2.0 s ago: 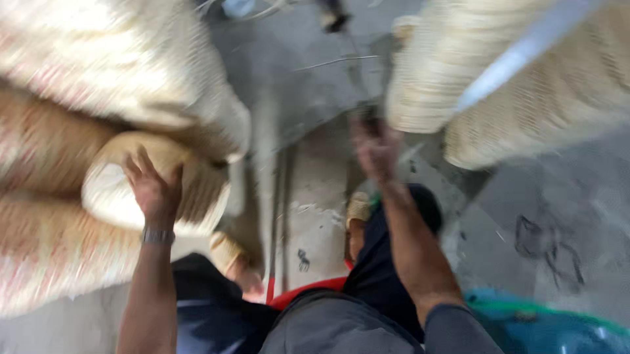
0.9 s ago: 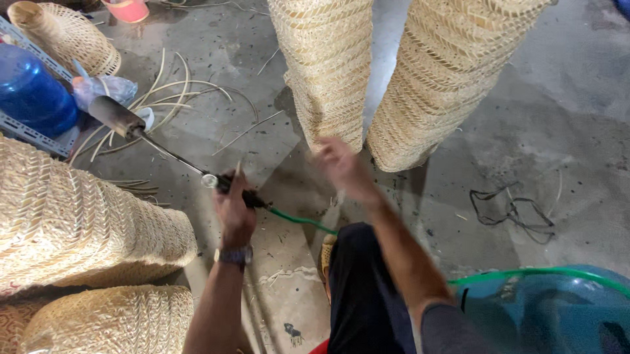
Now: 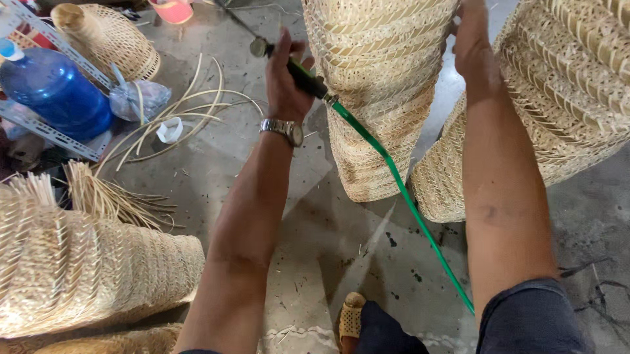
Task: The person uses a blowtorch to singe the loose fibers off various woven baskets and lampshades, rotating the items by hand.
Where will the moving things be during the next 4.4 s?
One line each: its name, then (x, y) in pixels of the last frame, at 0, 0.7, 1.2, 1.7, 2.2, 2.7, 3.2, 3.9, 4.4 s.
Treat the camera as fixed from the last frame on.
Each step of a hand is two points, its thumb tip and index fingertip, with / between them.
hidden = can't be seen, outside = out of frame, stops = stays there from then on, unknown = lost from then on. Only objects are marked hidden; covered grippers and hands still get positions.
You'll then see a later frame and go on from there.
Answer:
gas blowtorch with green hose: (254, 41) (243, 42) (117, 22) (125, 268) (188, 351) (224, 277) (256, 238) (243, 225) (240, 238)
stack of nested woven baskets: (382, 44) (366, 40) (321, 19) (249, 152) (196, 312) stops
left hand: (281, 39)/(295, 42) (276, 44)/(290, 54) (159, 16)/outside (186, 261)/(193, 264) (226, 337)/(234, 333) outside/(274, 328) outside (243, 328)/(244, 332) outside
right hand: outside outside/(445, 2) outside (338, 187)/(331, 170) (297, 311)/(295, 310) (289, 328)/(293, 321) (290, 296)/(303, 298) (284, 283)/(299, 272) (277, 292)/(290, 281)

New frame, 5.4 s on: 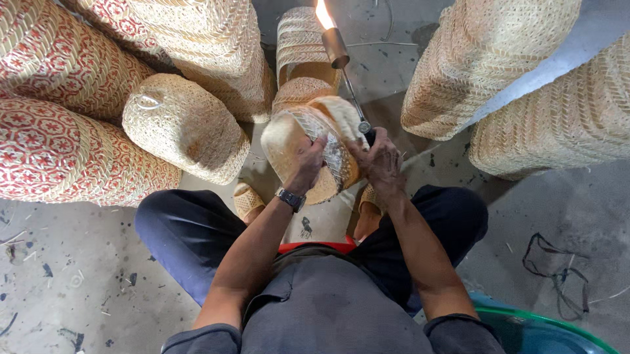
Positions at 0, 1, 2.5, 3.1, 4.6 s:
gas blowtorch with green hose: (351, 96) (412, 80) (361, 35) (368, 9) outside
woven basket lampshade with white loop: (305, 149) (324, 126) outside outside (269, 44)
left hand: (328, 127)/(328, 141) (305, 145)/(306, 137) (228, 87)/(234, 72) (240, 100)/(245, 86) (301, 132)/(306, 117)
right hand: (349, 140)/(372, 136) (406, 135)/(404, 143) (402, 93)/(423, 86) (404, 69)/(432, 69) (375, 84)/(389, 100)

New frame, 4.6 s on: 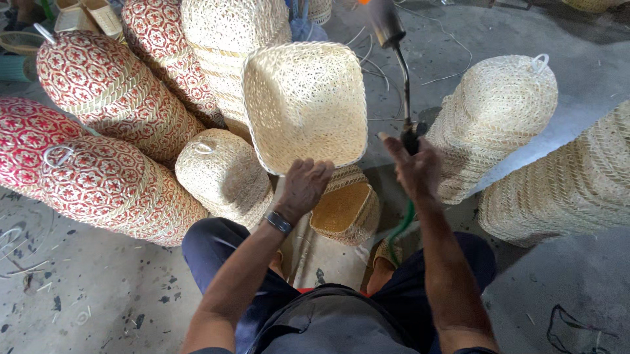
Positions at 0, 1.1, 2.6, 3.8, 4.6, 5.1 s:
gas blowtorch with green hose: (405, 79) (374, 100) (331, 166) (356, 132) (365, 120) (349, 133)
woven basket lampshade with white loop: (305, 106) (331, 183) (255, 117) (260, 119) (292, 132) (308, 132)
left hand: (324, 176)/(329, 164) (290, 188)/(291, 179) (250, 169)/(236, 161) (246, 170)/(241, 161) (259, 166)/(255, 154) (275, 161)/(276, 158)
right hand: (389, 139)/(400, 152) (385, 154)/(400, 159) (355, 200)/(370, 201) (381, 165)/(398, 162) (388, 155)/(402, 159) (367, 164)/(380, 161)

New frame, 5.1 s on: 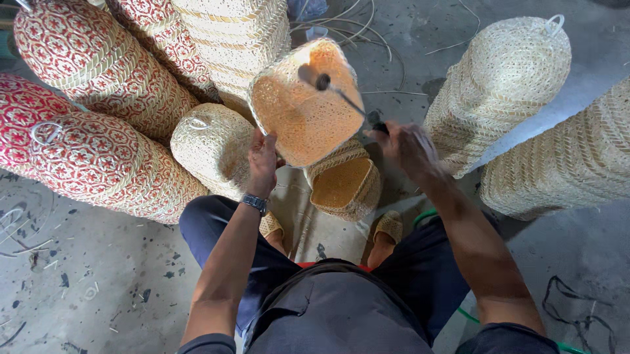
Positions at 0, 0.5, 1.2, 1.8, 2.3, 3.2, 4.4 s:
gas blowtorch with green hose: (349, 102) (361, 111) (346, 136) (343, 106) (399, 79) (420, 90) (395, 100)
woven basket lampshade with white loop: (307, 102) (304, 97) (301, 88) (309, 101) (323, 129) (297, 109) (249, 80)
left hand: (273, 133)/(274, 130) (275, 129)/(262, 110) (272, 130)/(262, 112) (273, 133)/(273, 124) (276, 143)/(284, 149) (263, 172)/(277, 158) (229, 154)/(233, 143)
right hand: (368, 135)/(382, 132) (378, 140)/(394, 143) (367, 156)/(386, 161) (363, 142)/(371, 140) (385, 137)/(403, 146) (437, 139)/(448, 141) (446, 146)/(442, 140)

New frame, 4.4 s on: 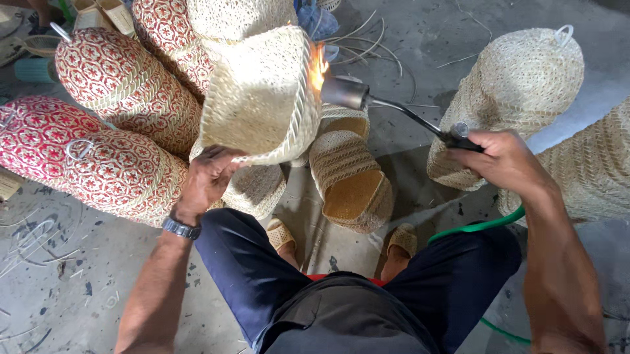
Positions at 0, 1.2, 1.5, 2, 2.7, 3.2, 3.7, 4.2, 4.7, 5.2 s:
gas blowtorch with green hose: (402, 110) (367, 129) (355, 134) (347, 151) (368, 145) (353, 141) (384, 129) (396, 115) (385, 139) (394, 108)
woven basket lampshade with white loop: (261, 95) (267, 94) (274, 103) (271, 109) (252, 111) (255, 98) (231, 87) (237, 98) (245, 104) (256, 117)
left hand: (242, 165)/(246, 154) (263, 146)/(261, 134) (269, 140)/(269, 137) (257, 133)/(268, 137) (227, 141)/(237, 128) (216, 138)/(229, 124) (189, 127)/(200, 108) (176, 110)/(186, 95) (174, 104)/(181, 102) (185, 102)/(194, 100)
right hand: (454, 154)/(451, 149) (412, 165)/(434, 173) (399, 171)/(406, 165) (389, 186)/(400, 177) (400, 186)/(410, 178) (399, 179)/(407, 176) (421, 170)/(424, 174) (437, 157)/(439, 162) (432, 172)/(429, 169) (440, 151)/(441, 155)

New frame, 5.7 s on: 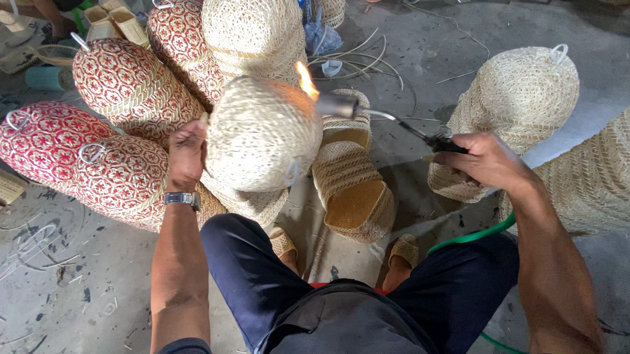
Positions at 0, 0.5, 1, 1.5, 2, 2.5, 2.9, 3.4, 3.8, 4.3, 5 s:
gas blowtorch with green hose: (394, 119) (377, 140) (367, 140) (335, 164) (399, 115) (444, 95) (430, 94) (440, 93) (440, 95) (443, 94) (442, 89)
woven basket lampshade with white loop: (263, 133) (257, 121) (254, 127) (244, 123) (217, 127) (222, 138) (225, 138) (219, 143) stops
left hand: (201, 119)/(211, 131) (206, 124)/(214, 134) (214, 137)/(223, 143) (218, 145)/(225, 149) (190, 160)/(204, 167) (195, 170)/(198, 168) (224, 138)/(191, 138) (236, 167)/(201, 146) (232, 223)/(198, 202) (305, 182)/(279, 145) (368, 159)/(350, 122)
right hand: (435, 158)/(441, 164) (419, 170)/(421, 171) (402, 175)/(410, 173) (377, 195)/(382, 193) (423, 165)/(426, 167) (447, 144)/(449, 154) (435, 140)/(436, 148) (435, 138)/(435, 152) (429, 131)/(430, 146) stops

